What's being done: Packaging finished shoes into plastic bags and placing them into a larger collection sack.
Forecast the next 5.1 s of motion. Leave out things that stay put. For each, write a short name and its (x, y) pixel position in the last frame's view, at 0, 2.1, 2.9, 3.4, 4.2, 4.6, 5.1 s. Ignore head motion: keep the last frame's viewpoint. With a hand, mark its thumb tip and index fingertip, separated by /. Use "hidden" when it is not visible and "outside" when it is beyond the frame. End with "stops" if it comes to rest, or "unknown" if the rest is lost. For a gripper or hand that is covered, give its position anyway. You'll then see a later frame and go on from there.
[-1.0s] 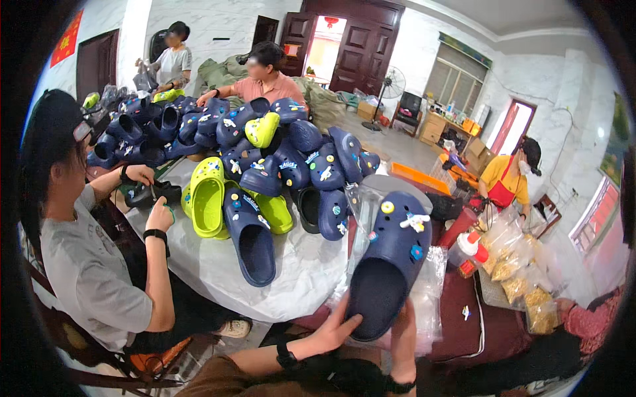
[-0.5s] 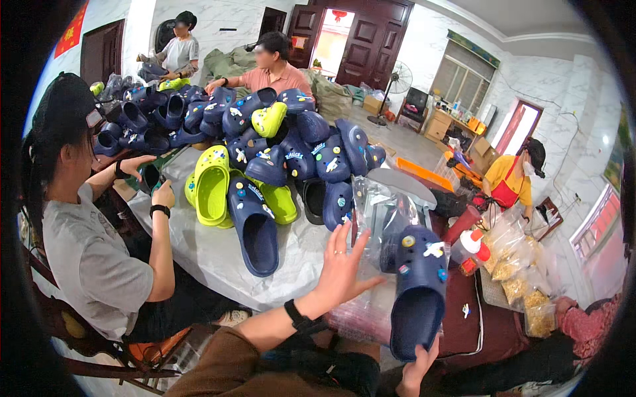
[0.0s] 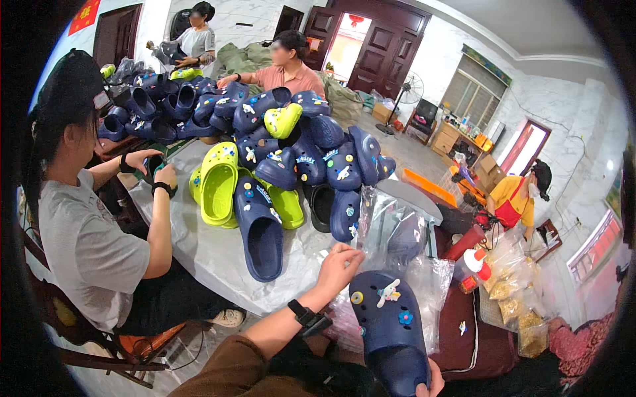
navy clog with charms: (392, 332) (390, 285) (384, 279) (382, 278) (386, 281) (381, 282) (390, 267)
navy clog with charms: (405, 241) (405, 241) (405, 241) (405, 241) (405, 241) (405, 241) (411, 255)
clear plastic bag: (392, 230) (346, 214) (327, 203) (338, 217) (361, 223) (405, 235) (427, 266)
left hand: (360, 257)/(361, 252) (383, 281)/(386, 277) (373, 277)/(373, 270) (365, 268)/(366, 263) (369, 277)/(372, 269) (364, 270)/(365, 266) (387, 307)/(392, 304)
right hand: (421, 383)/(429, 359) (395, 338)/(415, 324) (386, 330)/(414, 319) (388, 325)/(408, 306) (379, 330)/(404, 311) (387, 324)/(406, 311) (397, 313)/(409, 306)

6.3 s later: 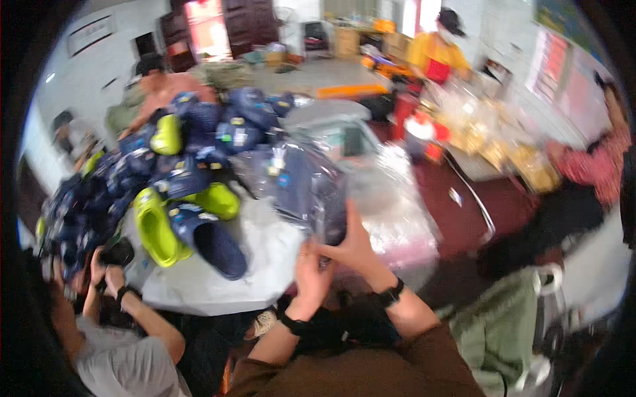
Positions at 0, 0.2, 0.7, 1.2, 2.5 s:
navy clog with charms: (296, 187) (330, 183) (504, 301) (480, 357) (476, 373)
navy clog with charms: (328, 198) (356, 194) (513, 316) (485, 365) (495, 369)
clear plastic bag: (296, 187) (330, 184) (506, 304) (481, 360) (481, 374)
green woven sack: (492, 332) (492, 332) (492, 332) (492, 332) (514, 319)
left hand: (330, 261)/(317, 244) (363, 279)/(357, 251) (405, 313)/(420, 302) (409, 318)/(417, 314) (478, 338)/(468, 339)
right hand: (314, 247)/(348, 199) (356, 251)/(392, 212) (539, 320)/(540, 302) (498, 356)/(494, 360) (514, 373)/(510, 373)

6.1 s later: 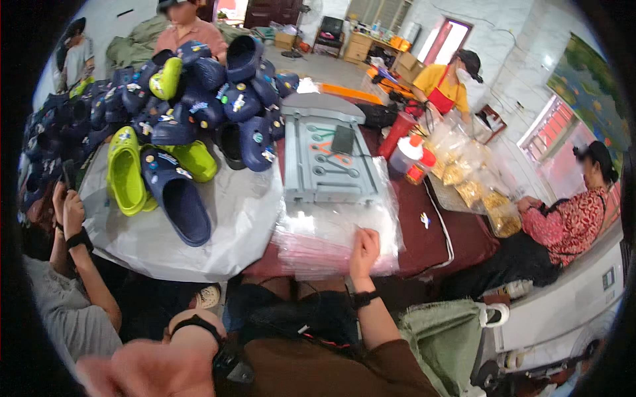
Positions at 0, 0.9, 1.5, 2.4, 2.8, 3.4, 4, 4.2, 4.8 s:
clear plastic bag: (338, 226) (265, 186) (250, 181) (243, 185) (248, 188) (244, 189) (245, 199) (245, 178) (219, 191)
navy clog with charms: (176, 196) (176, 196) (176, 196) (278, 191) (325, 230) (309, 238) (380, 218) (387, 214) (316, 227)
right hand: (360, 235)/(360, 229) (284, 243)/(283, 236) (231, 251)/(230, 229) (332, 224)/(314, 219) (378, 266)/(366, 258) (347, 273)/(346, 268) (406, 272)/(398, 260) (419, 275)/(409, 261) (378, 287)/(372, 269)

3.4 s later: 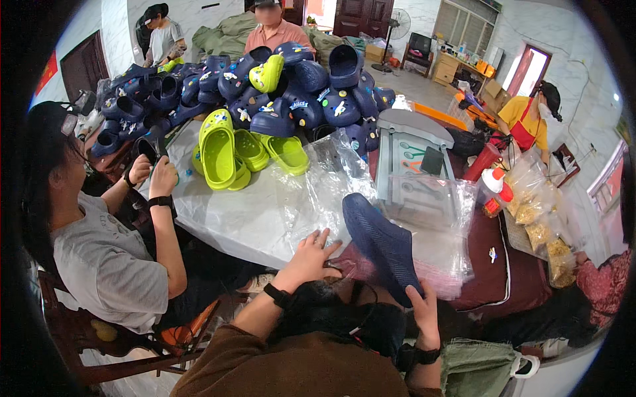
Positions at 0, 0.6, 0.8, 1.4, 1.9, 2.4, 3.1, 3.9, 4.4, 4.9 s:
clear plastic bag: (328, 189) (332, 198) (336, 178) (302, 186) (331, 195) (328, 188) (335, 195) (343, 190) (365, 190) (434, 206)
navy clog with charms: (383, 246) (452, 239) (459, 237) (393, 237) (365, 239) (373, 240) (410, 250) (400, 290) (417, 271) (447, 219)
left hand: (337, 273)/(341, 242) (318, 224)/(331, 222) (291, 207)/(301, 197) (338, 245)/(347, 239) (353, 298)/(356, 292) (330, 265)/(327, 235) (362, 276)/(352, 240) (345, 231)/(349, 226) (396, 261)/(409, 236) (421, 304)/(448, 282)
right hand: (409, 287)/(409, 283) (463, 298)/(458, 285) (473, 304)/(467, 287) (435, 306)/(434, 288) (396, 282)/(400, 284) (404, 286)/(422, 266) (444, 311)/(455, 292) (431, 342)/(445, 323) (417, 328)/(436, 317) (441, 276)/(452, 269)

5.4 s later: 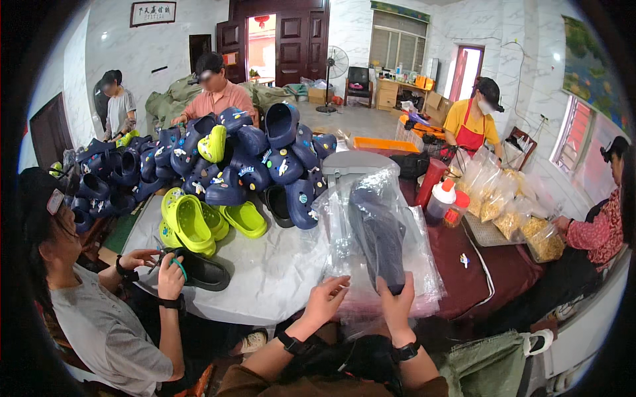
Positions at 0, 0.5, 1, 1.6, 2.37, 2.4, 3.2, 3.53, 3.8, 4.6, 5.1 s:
clear plastic bag: (370, 226) (366, 231) (354, 222) (361, 218) (358, 214) (358, 213) (355, 205) (355, 215) (360, 209) (365, 208) (366, 208)
navy clog with charms: (380, 236) (383, 229) (373, 225) (371, 223) (369, 220) (369, 218) (369, 211) (368, 224) (374, 218) stops
black clog with strap: (199, 270) (199, 270) (199, 270) (276, 283) (382, 305) (380, 303) (349, 287) (339, 285) (357, 272) (370, 268) (365, 265)
left hand: (349, 292)/(347, 278) (335, 276)/(334, 271) (263, 284)/(250, 268) (310, 320)/(306, 310) (350, 366)/(353, 363) (350, 364)/(352, 360) (347, 348)/(335, 339) (354, 325)/(345, 314) (369, 318)/(368, 309) (323, 247)/(318, 228) (336, 256)/(331, 238)
right hand: (381, 278)/(393, 277) (382, 265)/(393, 265) (372, 259)/(385, 255) (369, 256)/(383, 257) (370, 265)/(375, 258) (371, 266)/(375, 258) (372, 264)/(377, 260) (369, 266)/(372, 262) (385, 261)/(383, 256) (390, 280)/(397, 262) (388, 281)/(395, 262)

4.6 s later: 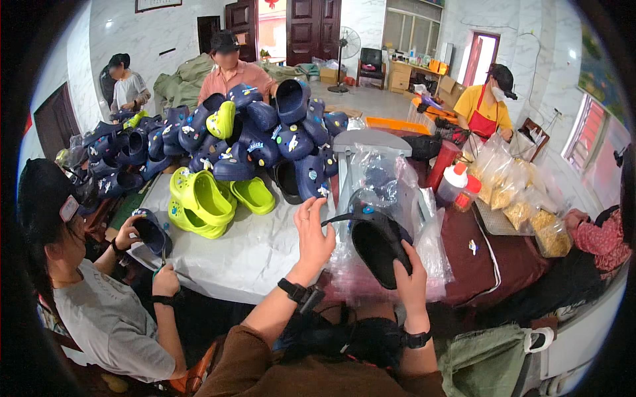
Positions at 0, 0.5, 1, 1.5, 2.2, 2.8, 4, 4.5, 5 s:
clear plastic bag: (376, 187) (377, 186) (375, 186) (377, 198) (361, 199) (358, 199) (469, 260) (486, 387) outside
navy clog with charms: (383, 194) (387, 193) (385, 196) (397, 203) (380, 209) (374, 217) (487, 255) (494, 381) hidden
black clog with strap: (381, 246) (376, 244) (371, 243) (374, 221) (350, 205) (347, 204) (464, 265) (483, 392) hidden
left hand: (331, 224)/(327, 205) (344, 234)/(340, 216) (337, 227)/(335, 223) (347, 245)/(348, 239) (347, 254)/(329, 226) (341, 242)/(328, 217) (372, 318)/(382, 306) (358, 301)/(366, 298) (360, 312)/(369, 311)
right hand: (398, 262)/(406, 243) (396, 262)/(404, 243) (393, 263)/(401, 243) (386, 240)/(397, 219) (377, 255)/(388, 234) (371, 250)/(387, 230) (517, 311)/(520, 280) (520, 387)/(517, 391) (426, 384)/(431, 388)

